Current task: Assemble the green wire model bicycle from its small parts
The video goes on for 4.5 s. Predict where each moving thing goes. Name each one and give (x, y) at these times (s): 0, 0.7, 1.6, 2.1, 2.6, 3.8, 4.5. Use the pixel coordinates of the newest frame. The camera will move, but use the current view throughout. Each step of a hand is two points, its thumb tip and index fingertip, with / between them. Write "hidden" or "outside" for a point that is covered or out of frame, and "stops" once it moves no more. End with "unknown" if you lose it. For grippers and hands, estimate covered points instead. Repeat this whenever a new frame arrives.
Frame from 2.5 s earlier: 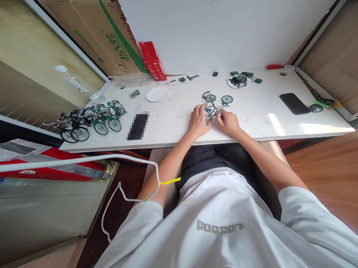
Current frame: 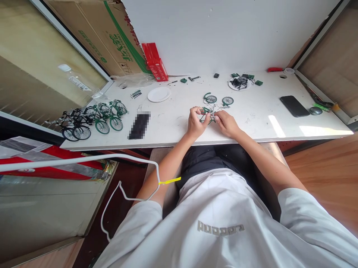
green model bicycle frame: (207, 116) (209, 117) (216, 107) (215, 108) (214, 109) (208, 116) (208, 116)
left hand: (209, 114)/(200, 114) (209, 115)/(201, 114) (204, 119)/(205, 112) (204, 119)/(207, 116) (204, 111)/(205, 109) (198, 107)/(199, 101) (203, 108)/(201, 102)
right hand: (215, 117)/(212, 118) (212, 120)/(214, 122) (224, 106)/(227, 114) (222, 107)/(227, 115) (220, 108)/(224, 116) (214, 117)/(221, 121) (213, 119)/(217, 122)

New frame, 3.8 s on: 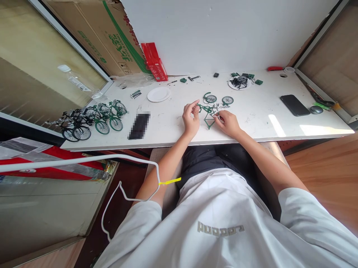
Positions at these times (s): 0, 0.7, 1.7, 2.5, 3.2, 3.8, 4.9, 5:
left hand: (197, 106)/(199, 101) (203, 108)/(201, 102) (199, 114)/(203, 106) (204, 112)/(206, 107) (204, 112)/(206, 108) (203, 113)/(206, 108) (204, 110)/(207, 108) (205, 110)/(207, 108)

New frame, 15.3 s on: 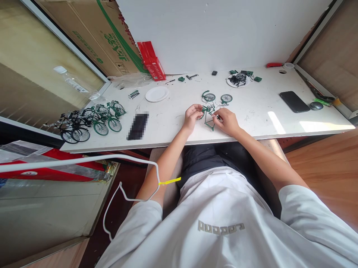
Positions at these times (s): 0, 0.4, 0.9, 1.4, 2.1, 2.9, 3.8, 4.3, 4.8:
green model bicycle frame: (209, 117) (209, 117) (209, 117) (210, 117) (210, 117) hidden (187, 104) (194, 108) (196, 110)
small black-handled screwdriver: (218, 117) (218, 117) (218, 117) (218, 117) (218, 117) (237, 101) (232, 105) (232, 106) (237, 109)
left hand: (201, 114)/(201, 108) (202, 114)/(202, 109) (204, 112)/(205, 110) (209, 112)/(206, 109) (208, 111)/(206, 109) unknown
right hand: (214, 117)/(213, 118) (213, 117)/(213, 118) (214, 117)/(213, 118) (214, 116)/(213, 118) (214, 116)/(213, 118) (233, 99)/(231, 101) (232, 107)/(231, 106) (230, 106)/(227, 106) (216, 106)/(212, 105)

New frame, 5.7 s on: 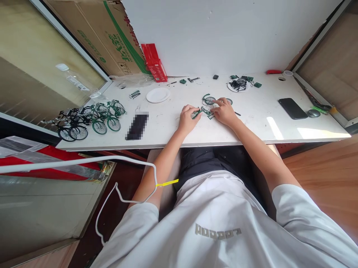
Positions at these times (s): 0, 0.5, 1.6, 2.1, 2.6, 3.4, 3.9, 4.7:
green model bicycle frame: (196, 113) (197, 114) (196, 114) (199, 115) (202, 116) stops

